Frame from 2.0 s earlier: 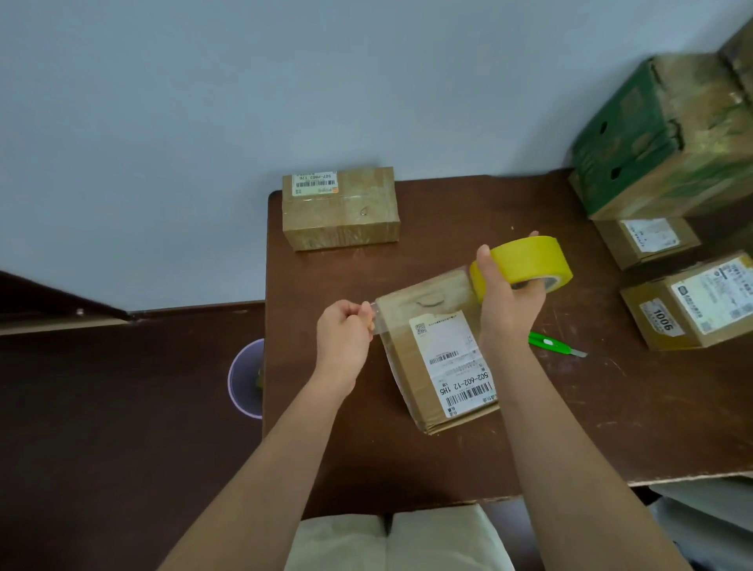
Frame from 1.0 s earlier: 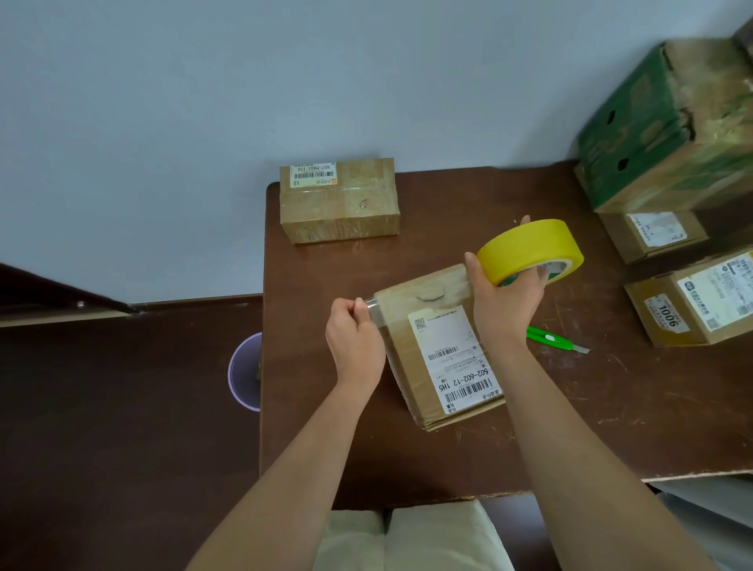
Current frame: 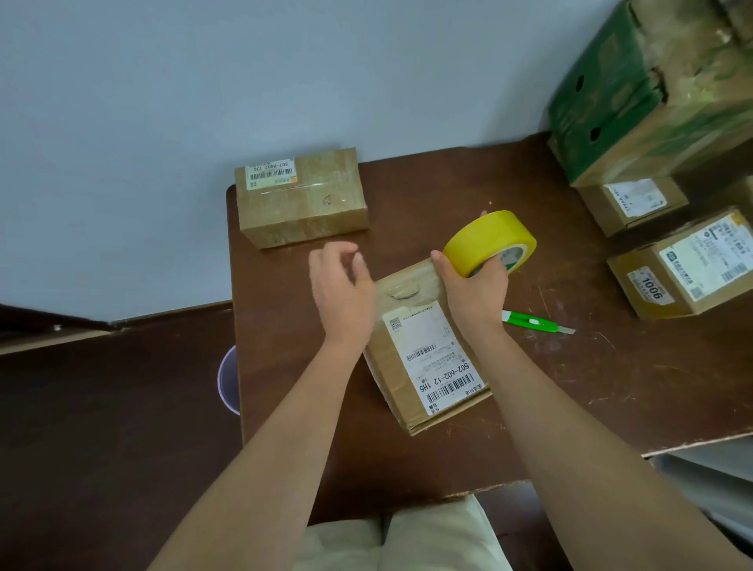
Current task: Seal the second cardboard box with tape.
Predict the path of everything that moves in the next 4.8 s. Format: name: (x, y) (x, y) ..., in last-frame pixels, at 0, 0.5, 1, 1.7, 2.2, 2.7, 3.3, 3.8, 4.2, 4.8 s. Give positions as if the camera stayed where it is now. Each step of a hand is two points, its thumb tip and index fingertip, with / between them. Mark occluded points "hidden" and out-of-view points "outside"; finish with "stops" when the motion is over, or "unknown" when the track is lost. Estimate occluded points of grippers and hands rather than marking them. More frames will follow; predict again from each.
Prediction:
yellow tape roll: (491, 244) (491, 244) (488, 252) (484, 276) (487, 274) (507, 237) (458, 215) (547, 184) (538, 189) (523, 202)
cardboard box with white shipping label: (421, 347) (422, 348) (421, 350) (419, 359) (412, 361) (434, 343) (440, 336) (430, 328) stops
left hand: (357, 256)/(356, 248) (423, 285)/(393, 298) (421, 265)/(406, 289) (420, 263)/(403, 289) (442, 253)/(422, 282) (422, 233)/(412, 265) (454, 279)/(386, 231) (410, 320)/(377, 263) stops
right hand: (432, 247)/(463, 268) (432, 250)/(459, 260) (470, 240)/(463, 250) (475, 240)/(459, 257) (470, 257)/(470, 260) (471, 204)/(527, 163) (396, 203)/(458, 142) (475, 175)/(485, 171) (458, 214)/(478, 200) (465, 233)/(486, 221)

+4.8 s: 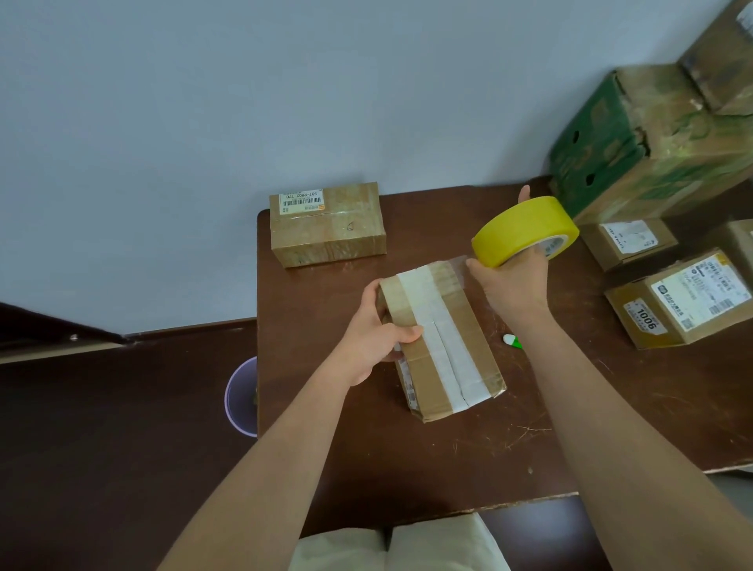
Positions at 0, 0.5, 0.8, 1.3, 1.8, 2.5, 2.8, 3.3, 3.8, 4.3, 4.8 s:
yellow tape roll: (526, 233) (501, 262) (502, 266) (501, 272) (499, 281) (457, 254) (439, 257) (489, 267) (521, 269) (533, 280) (540, 287)
cardboard box with white shipping label: (440, 341) (439, 340) (430, 342) (423, 354) (421, 352) (412, 348) (418, 351) (423, 357) (425, 355) (426, 355) (440, 360)
left hand: (419, 333)/(392, 280) (414, 326)/(396, 280) (401, 244)/(382, 239) (457, 255)/(435, 234) (455, 282)/(424, 264) (389, 280)/(379, 258) (415, 317)/(392, 277) (396, 324)/(389, 295) (401, 324)/(391, 292) (399, 319)/(391, 291) (404, 291)/(393, 304)
right hand: (475, 258)/(492, 249) (452, 269)/(462, 259) (456, 276)/(464, 278) (452, 273)/(500, 243) (450, 283)/(492, 262) (411, 237)/(468, 204) (405, 240)/(416, 221) (438, 281)/(457, 266) (456, 260)/(532, 227) (477, 266)/(553, 238) (486, 274)/(560, 249)

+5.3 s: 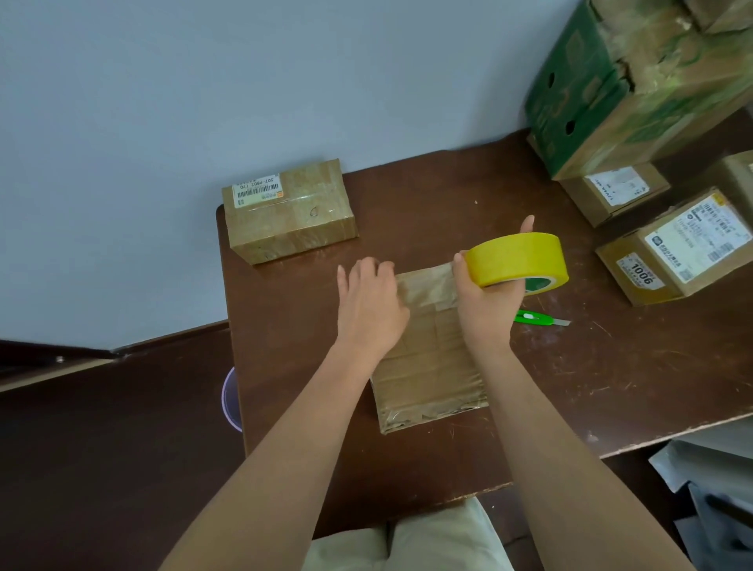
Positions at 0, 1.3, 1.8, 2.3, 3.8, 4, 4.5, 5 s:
yellow tape roll: (516, 263) (505, 275) (503, 262) (498, 259) (480, 279) (474, 281) (471, 288) (467, 292)
cardboard box with white shipping label: (426, 348) (420, 350) (421, 343) (419, 351) (404, 359) (406, 363) (375, 352) (349, 350)
left hand: (388, 289)/(385, 259) (442, 266)/(424, 274) (426, 252)/(413, 276) (397, 233)/(376, 288) (345, 281)/(337, 290) (342, 273)/(337, 297) (374, 240)/(356, 214) (375, 251)/(368, 254)
right hand: (459, 252)/(535, 220) (483, 246)/(523, 240) (488, 224)/(521, 210) (465, 238)/(516, 210) (434, 272)/(479, 245) (429, 279)/(462, 248) (423, 287)/(431, 281) (426, 274)/(461, 257)

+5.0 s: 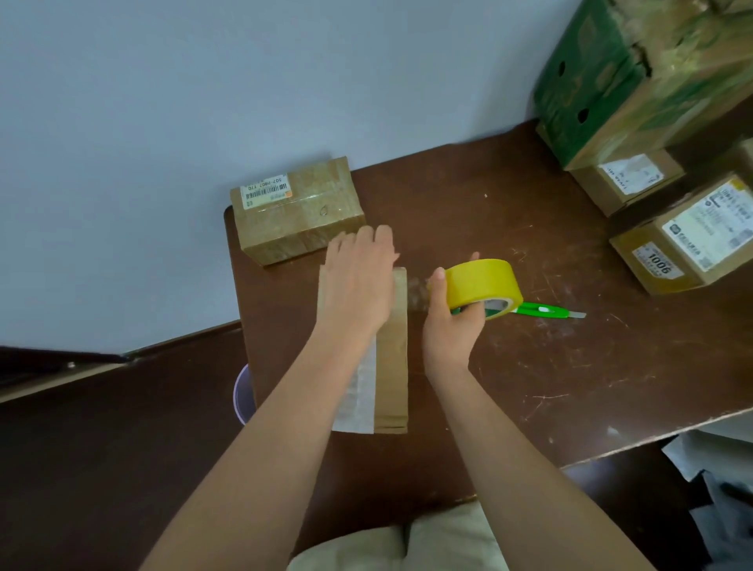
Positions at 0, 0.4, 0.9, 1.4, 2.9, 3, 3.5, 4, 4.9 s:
yellow tape roll: (482, 288) (489, 279) (479, 250) (460, 262) (513, 269) (509, 268) (482, 251) (411, 239) (393, 243)
cardboard box with white shipping label: (365, 351) (362, 350) (456, 356) (459, 369) (459, 354) (458, 354) (472, 349) (450, 322) (485, 302)
left hand: (388, 250)/(381, 252) (409, 252)/(387, 287) (407, 265)/(420, 292) (451, 326)/(408, 238) (425, 310)/(418, 271) (414, 300)/(419, 271) (408, 306)/(396, 310) (394, 310)/(366, 291) (404, 290)/(402, 274)
right hand: (441, 272)/(475, 253) (463, 257)/(501, 242) (454, 246)/(475, 201) (445, 244)/(420, 247) (470, 268)/(476, 250) (467, 268)/(473, 246) (448, 262)/(440, 242) (389, 275)/(386, 273) (548, 293)/(544, 257)

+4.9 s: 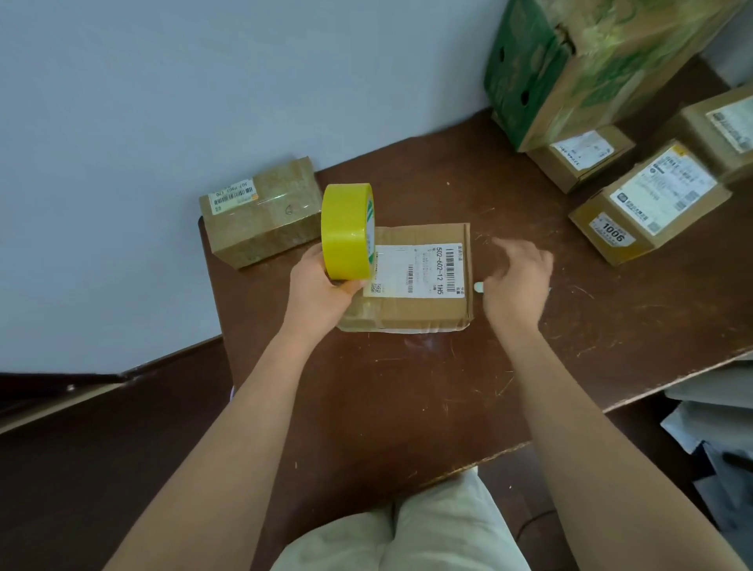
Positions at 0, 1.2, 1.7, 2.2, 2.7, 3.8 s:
yellow tape roll: (348, 231) (340, 217) (341, 215) (345, 210) (345, 210) (376, 192)
green utility knife: (481, 287) (429, 269) (409, 280) (419, 269) (426, 266) (505, 285)
left hand: (365, 275)/(358, 259) (365, 270)/(360, 248) (366, 267)/(362, 243) (368, 262)/(363, 238) (369, 262)/(364, 240) (399, 253)/(395, 226)
right hand: (507, 268)/(500, 234) (406, 254)/(416, 272) (398, 266)/(405, 279) (413, 252)/(415, 268) (429, 244)/(430, 263) (503, 289)/(507, 281)

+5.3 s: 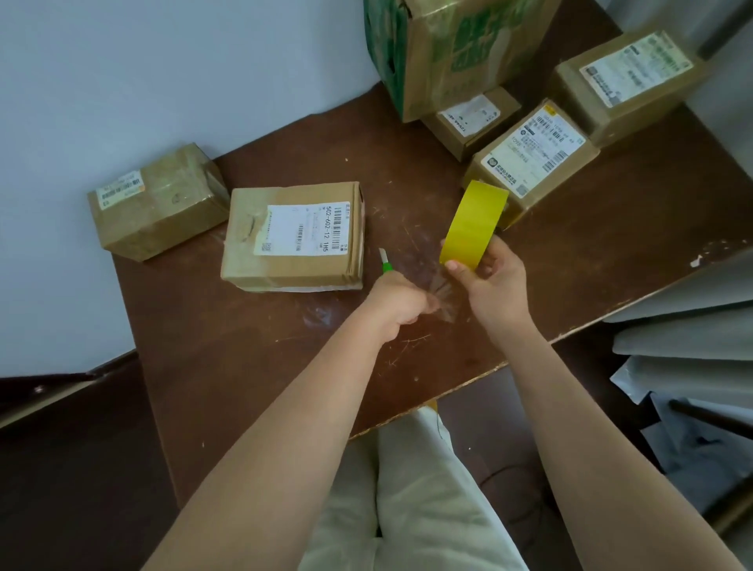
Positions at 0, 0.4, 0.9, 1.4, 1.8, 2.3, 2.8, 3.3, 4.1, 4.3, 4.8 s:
yellow tape roll: (474, 225) (455, 250) (453, 255) (423, 276) stops
cardboard box with white shipping label: (295, 237) (295, 237) (295, 237) (295, 237) (290, 248) (294, 247) (290, 248) (291, 249) (296, 249) (295, 247) (310, 247)
left hand: (434, 309)/(427, 302) (442, 314)/(437, 315) (430, 309)/(418, 306) (230, 225)/(228, 226) (221, 262)/(219, 254) (244, 272)/(252, 255) (246, 280)/(247, 279) (244, 279)/(244, 266) (244, 278)/(241, 257) (222, 277)/(234, 256) (271, 224)/(242, 210)
right hand: (445, 264)/(453, 242) (440, 289)/(446, 273) (451, 269)/(464, 247) (421, 236)/(420, 210) (330, 227)/(336, 203) (270, 263)/(254, 240) (250, 284)/(244, 273) (242, 282)/(252, 280) (259, 264)/(267, 249) (282, 242)/(275, 229) (317, 204)/(346, 177)

